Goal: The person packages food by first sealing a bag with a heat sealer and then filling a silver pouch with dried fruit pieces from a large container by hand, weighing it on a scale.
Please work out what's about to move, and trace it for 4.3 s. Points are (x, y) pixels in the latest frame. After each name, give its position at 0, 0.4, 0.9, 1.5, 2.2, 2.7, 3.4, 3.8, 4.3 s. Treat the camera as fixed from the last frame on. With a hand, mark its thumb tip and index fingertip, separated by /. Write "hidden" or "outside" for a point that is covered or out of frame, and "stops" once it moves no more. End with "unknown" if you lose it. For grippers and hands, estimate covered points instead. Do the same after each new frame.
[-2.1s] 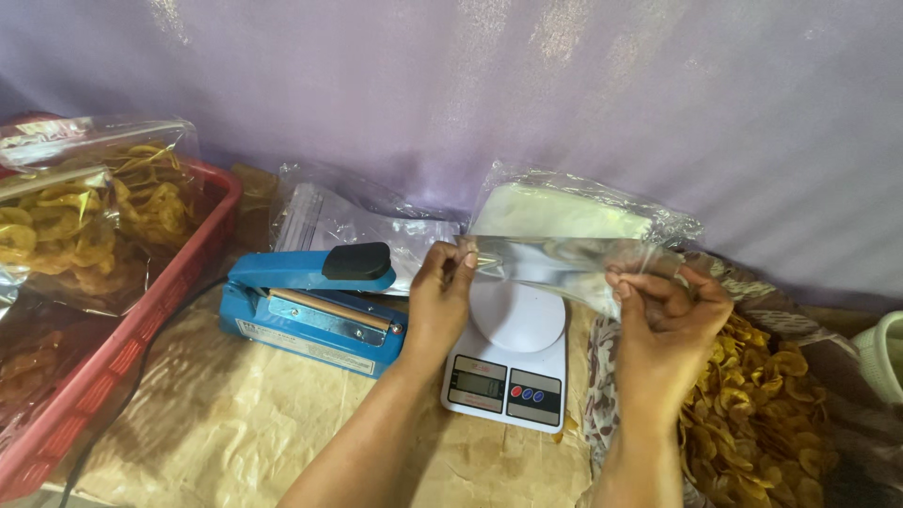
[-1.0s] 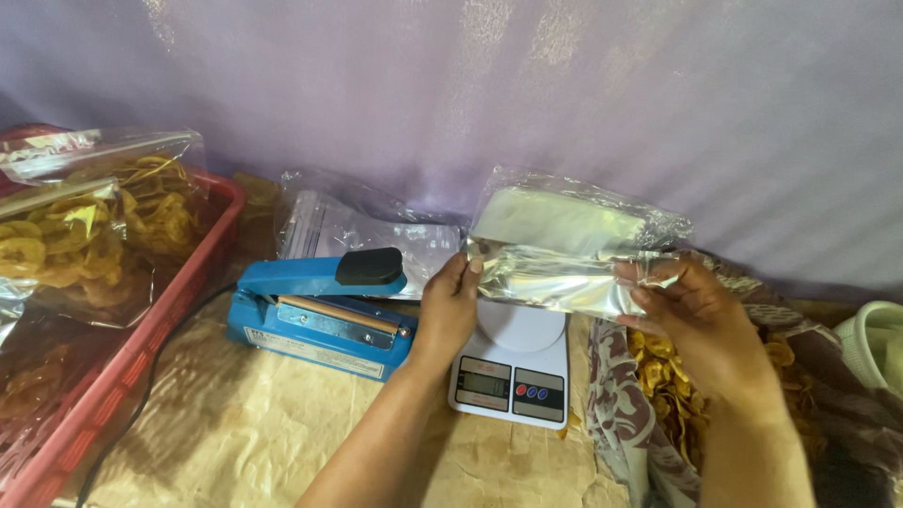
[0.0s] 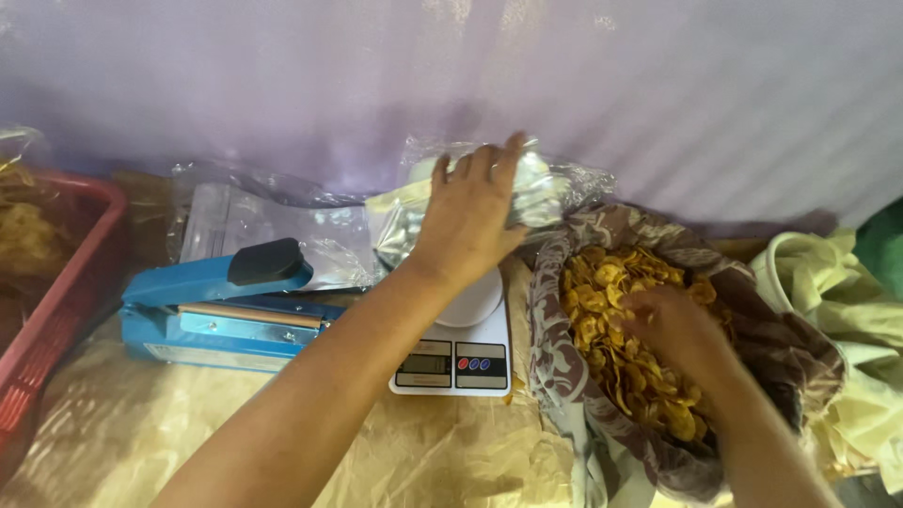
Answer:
silver foil pouch: (466, 209) (483, 255) (497, 227) (532, 229) (507, 209) (507, 243) (508, 230) (502, 232) (499, 229)
left hand: (528, 236)/(517, 134) (534, 286)/(525, 185) (547, 258)/(522, 154) (571, 268)/(543, 153) (539, 252)/(498, 133) (550, 281)/(547, 171) (546, 261)/(521, 153) stops
right hand: (613, 322)/(620, 306) (641, 286)/(640, 278) (610, 212)/(603, 199) (642, 298)/(638, 288) (652, 270)/(631, 276) (622, 228)/(613, 218) (641, 305)/(646, 289) (634, 305)/(632, 286) (624, 306)/(631, 285)

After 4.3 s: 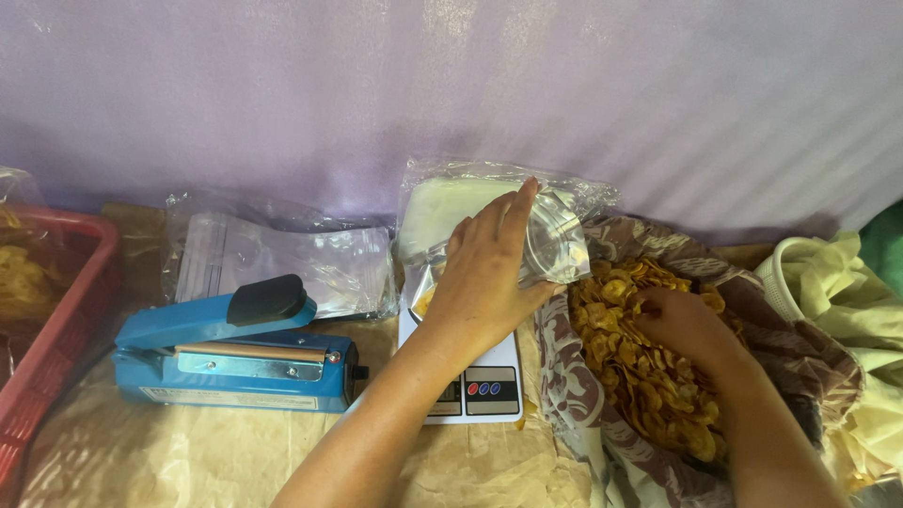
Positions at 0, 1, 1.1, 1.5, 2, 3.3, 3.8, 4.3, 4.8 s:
silver foil pouch: (508, 254) (505, 252) (507, 251) (510, 253) (512, 260) (511, 267) stops
yellow dried fruit chip: hidden hidden hidden (646, 295) (628, 282) hidden hidden hidden hidden
left hand: (555, 292)/(526, 179) (555, 289)/(523, 179) (553, 287)/(522, 178) (556, 292)/(530, 181) (558, 299)/(536, 188) (558, 302)/(533, 192) (563, 317)/(558, 209) (564, 306)/(540, 197) (562, 307)/(543, 197)
right hand: (632, 321)/(638, 299) (667, 292)/(648, 267) (669, 294)/(651, 269) (622, 299)/(625, 288) (646, 287)/(637, 274) (664, 297)/(670, 290) (652, 250)/(661, 236) (623, 303)/(632, 291) (596, 290)/(601, 284)

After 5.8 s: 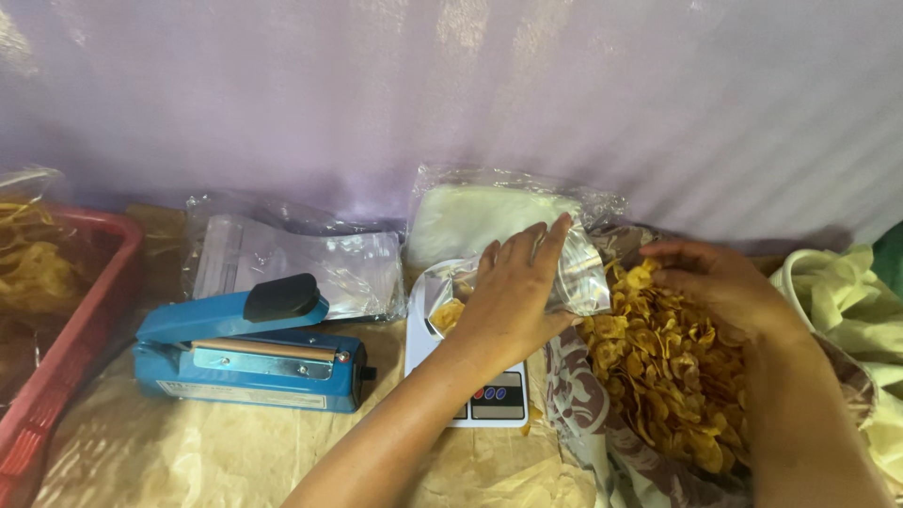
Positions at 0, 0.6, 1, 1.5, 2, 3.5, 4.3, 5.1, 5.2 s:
silver foil pouch: (522, 285) (526, 279) (523, 279) (519, 278) (528, 262) (524, 264) (525, 265) stops
yellow dried fruit chip: hidden hidden (655, 303) (609, 232) hidden hidden hidden hidden hidden
left hand: (571, 319)/(561, 215) (573, 312)/(550, 207) (569, 312)/(548, 207) (573, 310)/(552, 205) (571, 289)/(539, 187) (565, 295)/(533, 190) (568, 301)/(542, 195) stops
right hand: (658, 279)/(642, 253) (653, 281)/(660, 276) (663, 296)/(661, 291) (636, 231)/(627, 216) (657, 222)/(648, 206) (700, 319)/(661, 288) (677, 296)/(665, 290) (603, 328)/(594, 314) (606, 317)/(597, 304)

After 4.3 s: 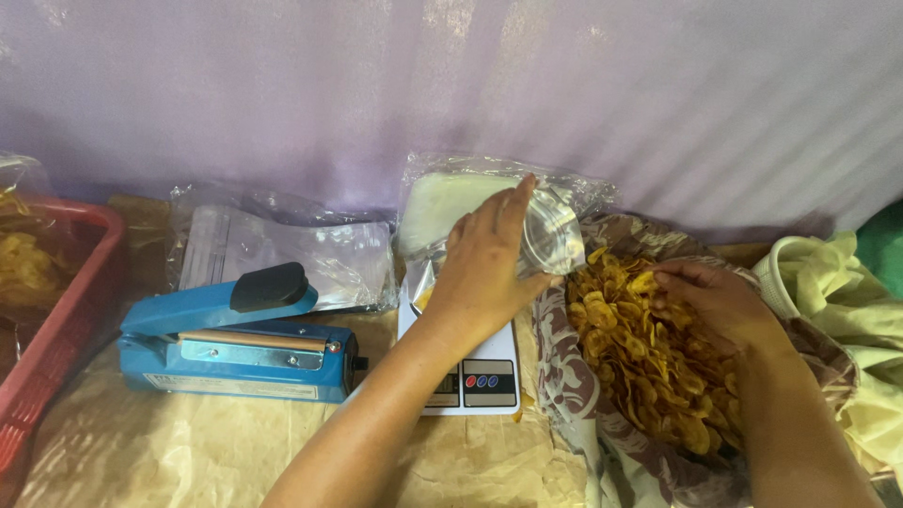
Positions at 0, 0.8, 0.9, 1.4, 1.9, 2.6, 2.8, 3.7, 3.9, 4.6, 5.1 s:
silver foil pouch: (508, 248) (504, 252) (504, 254) (506, 257) (504, 245) (485, 208) (484, 200) (500, 394) stops
clump of yellow dried fruit chips: hidden hidden hidden hidden (646, 253) (629, 276) (624, 274) (589, 285) (584, 277) (587, 256) (624, 243)
left hand: (552, 284)/(524, 177) (549, 285)/(524, 180) (550, 286)/(526, 182) (548, 290)/(529, 186) (546, 281)/(517, 175) (528, 253)/(472, 146) (530, 236)/(444, 131) (577, 299)/(576, 236) (581, 304)/(600, 255) (573, 273)/(584, 257) (613, 259)/(625, 236)
right hand: (662, 278)/(651, 272) (589, 311)/(580, 297) (592, 300)/(583, 287) (594, 218)/(574, 207) (663, 259)/(640, 226) (645, 270)/(623, 254) (642, 268)/(621, 254) (611, 283)/(585, 269) (603, 270)/(577, 267) (621, 271)/(610, 249) (626, 253)/(620, 221)

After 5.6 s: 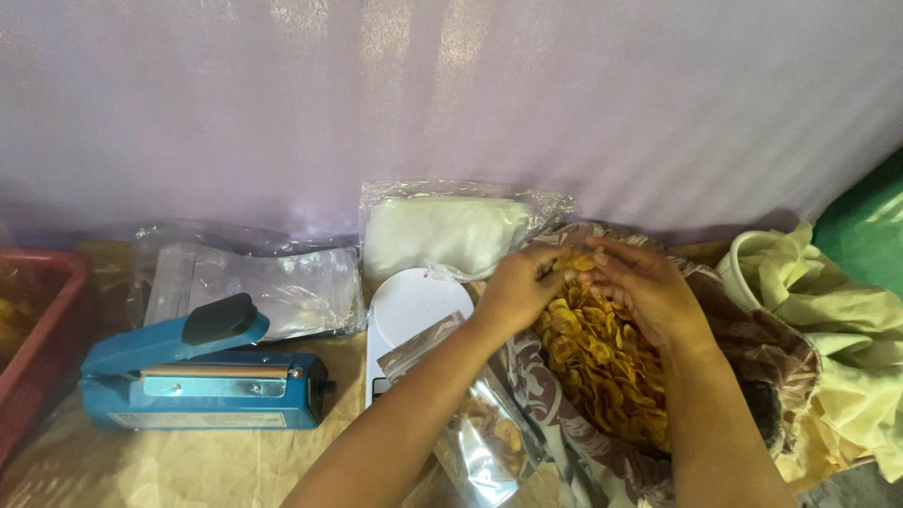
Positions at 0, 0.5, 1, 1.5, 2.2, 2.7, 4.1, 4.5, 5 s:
silver foil pouch: (470, 411) (470, 411) (470, 411) (470, 411) (470, 411) (461, 424) (478, 214) (460, 203) (464, 238)
clump of yellow dried fruit chips: (577, 264) (579, 282) (572, 284) (574, 283) hidden hidden hidden hidden hidden
left hand: (566, 272)/(569, 250) (582, 282)/(590, 262) (582, 290)/(582, 271) (573, 291)/(573, 269) (462, 309)/(452, 303) (401, 394)/(377, 357) (524, 257)/(445, 143) (494, 251)/(430, 129) (509, 283)/(490, 168)
right hand: (602, 260)/(589, 244) (598, 263)/(583, 270) (587, 273)/(571, 269) (592, 279)/(576, 272) (599, 285)/(594, 276) (494, 397)/(481, 332) (597, 275)/(584, 239) (643, 333)/(646, 322) (636, 314)/(628, 298)

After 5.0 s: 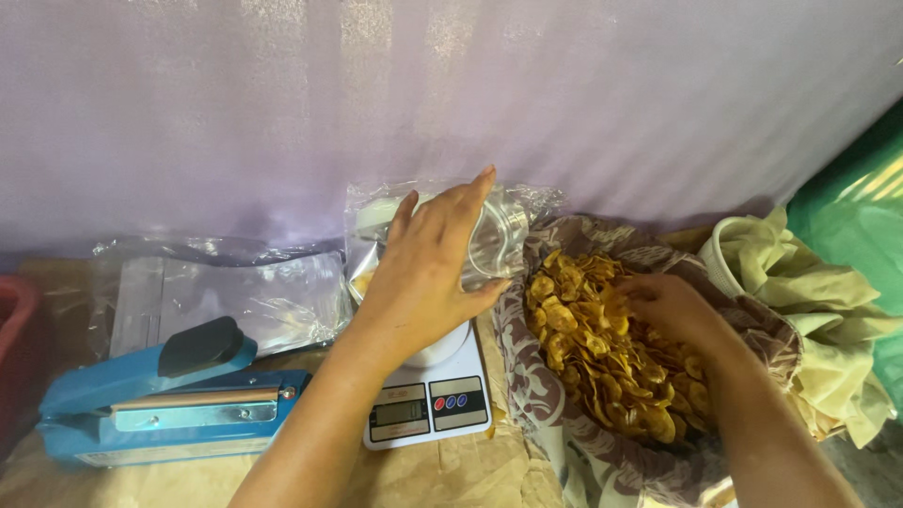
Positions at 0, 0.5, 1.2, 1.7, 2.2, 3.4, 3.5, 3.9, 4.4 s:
silver foil pouch: (459, 243) (459, 251) (464, 260) (451, 246) (457, 249) (465, 275) (464, 270) (462, 273) (456, 270)
yellow dried fruit chip: hidden (613, 271) (500, 248) hidden hidden hidden hidden hidden hidden
left hand: (505, 287)/(484, 168) (510, 296)/(493, 173) (513, 302)/(493, 180) (504, 284)/(468, 162) (506, 287)/(474, 166) (522, 311)/(499, 194) (518, 305)/(494, 190) (517, 310)/(495, 198) (513, 307)/(487, 194)
right hand: (624, 306)/(615, 290) (633, 274)/(616, 257) (560, 230)/(552, 208) (570, 328)/(580, 314) (602, 283)/(593, 273) (585, 262)/(582, 257) (586, 318)/(590, 311) (613, 336)/(604, 322) (628, 285)/(611, 266)

